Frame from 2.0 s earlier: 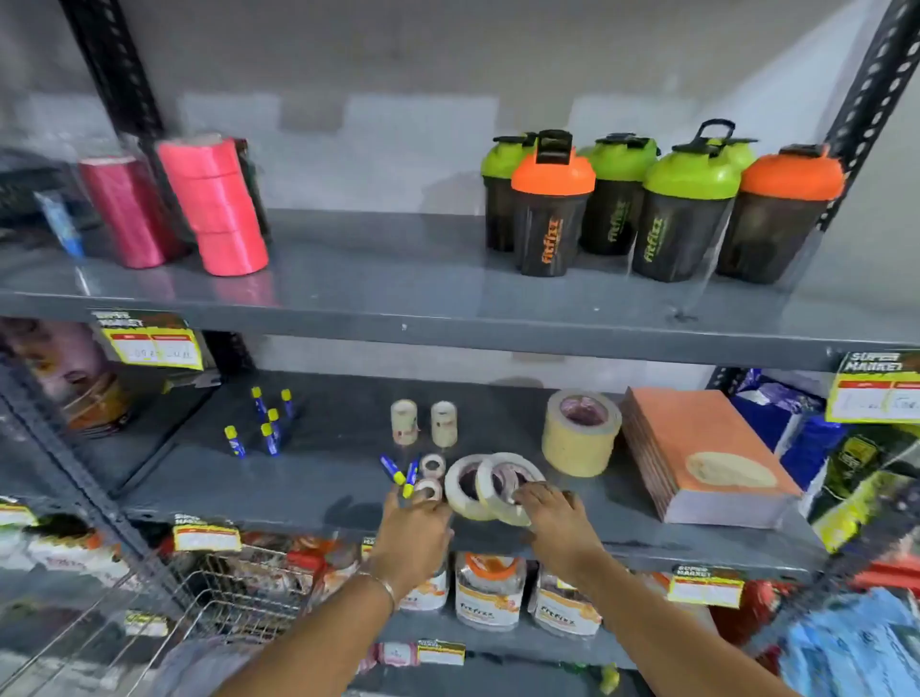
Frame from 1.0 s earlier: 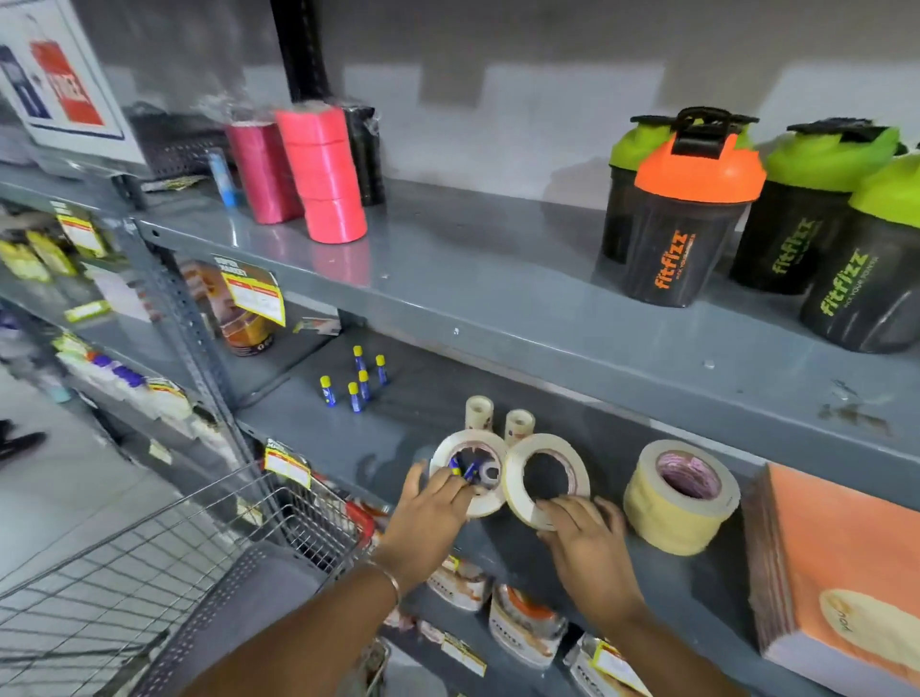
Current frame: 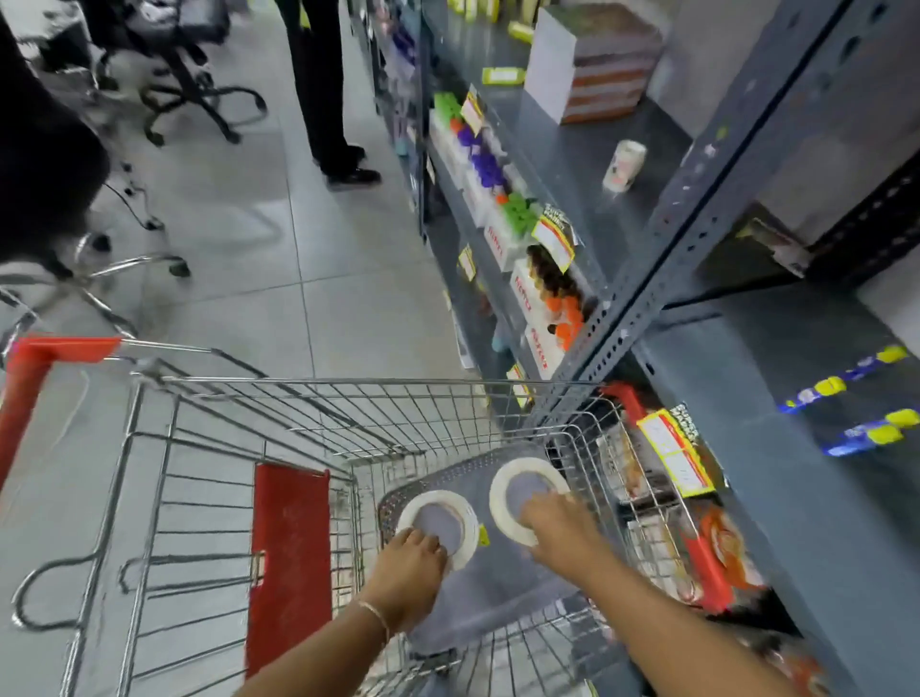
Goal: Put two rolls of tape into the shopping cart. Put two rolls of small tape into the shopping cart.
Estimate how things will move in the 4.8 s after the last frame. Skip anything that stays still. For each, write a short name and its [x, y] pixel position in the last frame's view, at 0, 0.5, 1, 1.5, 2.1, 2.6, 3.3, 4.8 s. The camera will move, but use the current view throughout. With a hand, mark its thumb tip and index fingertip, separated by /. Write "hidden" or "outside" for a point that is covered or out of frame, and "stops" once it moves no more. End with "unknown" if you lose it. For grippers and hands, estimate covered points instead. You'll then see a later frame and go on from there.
large masking tape roll: [437, 530] [437, 574] [440, 574] [445, 584] stops
large masking tape roll: [529, 500] [514, 557] stops
small white tape roll: outside outside outside outside outside outside [506, 478] hidden
small white tape roll: outside outside outside outside outside outside [591, 486] hidden
left hand: [428, 598]/[428, 584] [441, 602]/[442, 577] [460, 586]/[454, 566] [607, 540]/[617, 520] outside outside [510, 501]/[499, 470] [464, 506]/[459, 478]
right hand: [546, 553]/[537, 531] [515, 566]/[506, 555] [509, 564]/[504, 550] [651, 594]/[646, 552] outside outside [583, 521]/[593, 474] [505, 505]/[508, 468]

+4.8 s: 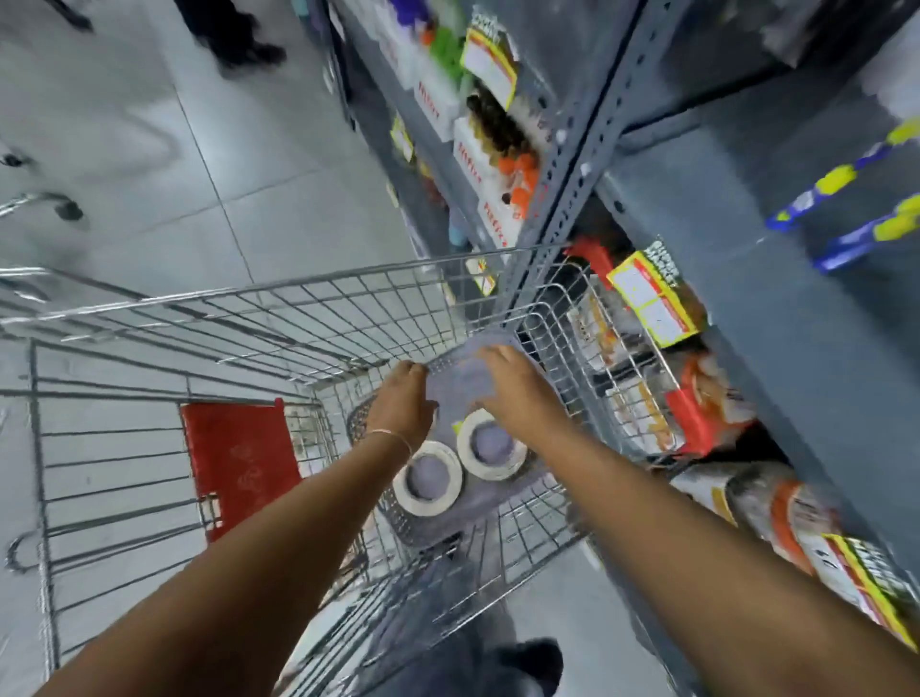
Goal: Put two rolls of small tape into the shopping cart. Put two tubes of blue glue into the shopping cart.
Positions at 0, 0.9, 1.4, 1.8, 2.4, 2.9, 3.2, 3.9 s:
blue glue stick with yellow cap: hidden outside outside [691, 368] [435, 377] [447, 395] [447, 396] [422, 411]
blue glue stick with yellow cap: hidden outside outside [837, 402] [476, 365] [465, 380] [464, 385] [431, 407]
left hand: [434, 403]/[425, 375] outside outside [723, 408]/[705, 421] [448, 387]/[440, 404] [452, 403]/[446, 411] [452, 404]/[444, 412] [469, 489]/[420, 437]
right hand: [479, 393]/[477, 355] outside outside [824, 455]/[839, 451] [489, 389]/[495, 387] [475, 403]/[479, 394] [469, 406]/[476, 399] [489, 474]/[478, 405]

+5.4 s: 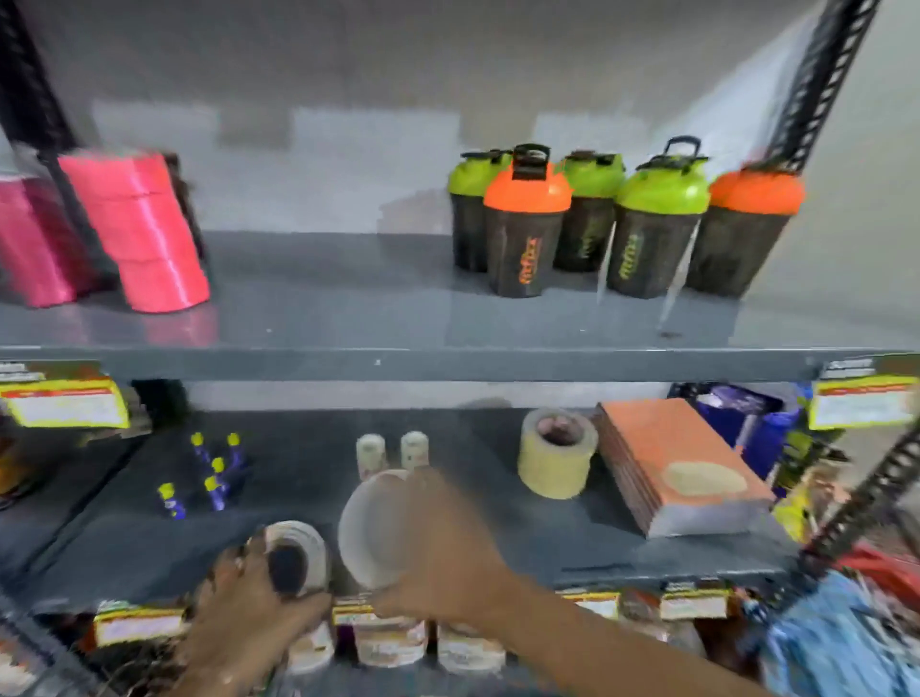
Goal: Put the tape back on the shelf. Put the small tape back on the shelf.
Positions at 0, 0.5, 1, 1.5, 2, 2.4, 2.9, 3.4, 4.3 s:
large masking tape roll: [292, 562] [481, 448] [499, 431] [521, 421] [540, 420] [574, 424] [575, 427] [567, 423] hidden
large masking tape roll: [384, 529] [563, 420] [561, 430] [567, 429] [570, 432] [565, 444] stops
left hand: [336, 592]/[262, 528] [508, 465]/[470, 409] [528, 445]/[491, 406] [550, 433]/[521, 401] [568, 430]/[546, 400] [601, 434]/[580, 418] [609, 455]/[583, 419] [579, 458]/[540, 407] outside
right hand: [375, 603]/[391, 480] [548, 443]/[580, 394] [541, 446]/[568, 409] [547, 445]/[574, 398] [552, 457]/[580, 396] [601, 455]/[600, 417] [616, 437]/[611, 422] [593, 415]/[593, 409] outside

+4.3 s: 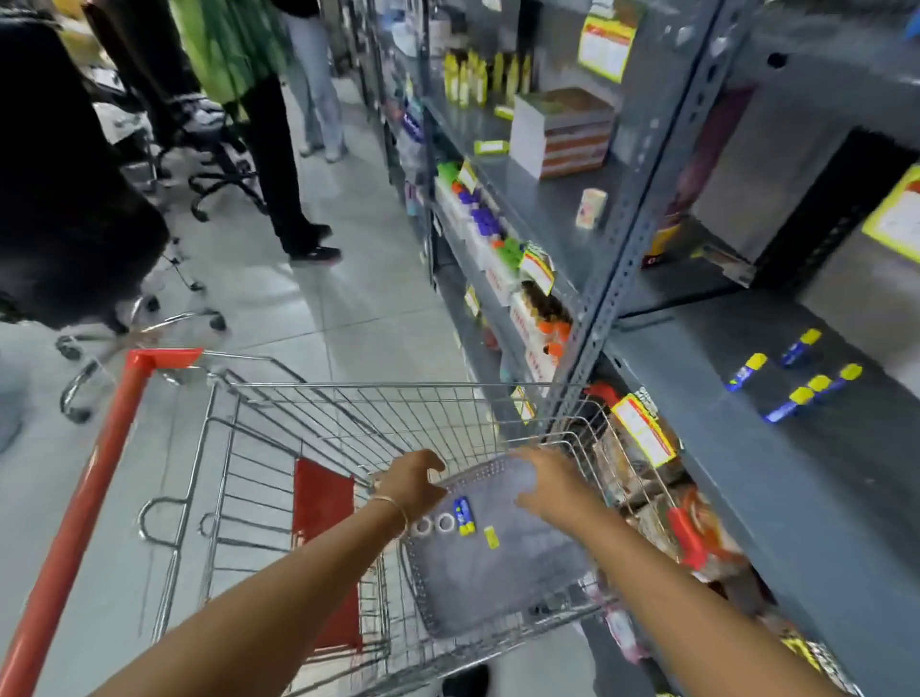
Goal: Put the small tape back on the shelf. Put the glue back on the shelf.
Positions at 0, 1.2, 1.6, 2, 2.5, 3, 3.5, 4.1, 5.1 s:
small white tape roll: [423, 526] hidden [553, 468] outside outside outside outside stops
small white tape roll: [446, 523] [446, 510] [587, 466] outside outside outside outside stops
blue glue stick with yellow cap: [460, 517] [460, 517] [460, 517] [460, 517] [460, 517] [460, 517] [460, 517] [460, 517] [429, 480]
blue glue stick with yellow cap: [467, 514] [467, 514] [467, 514] [467, 514] [467, 514] [467, 514] [467, 514] [467, 514] [437, 488]
left hand: [439, 492]/[439, 473] [423, 527]/[423, 508] [577, 489]/[572, 476] outside outside outside outside [471, 480]/[461, 464] [435, 520]/[435, 519]
right hand: [513, 505]/[507, 460] [451, 519]/[447, 495] [583, 487]/[593, 458] outside outside outside outside [530, 483]/[525, 458] [438, 524]/[436, 523]

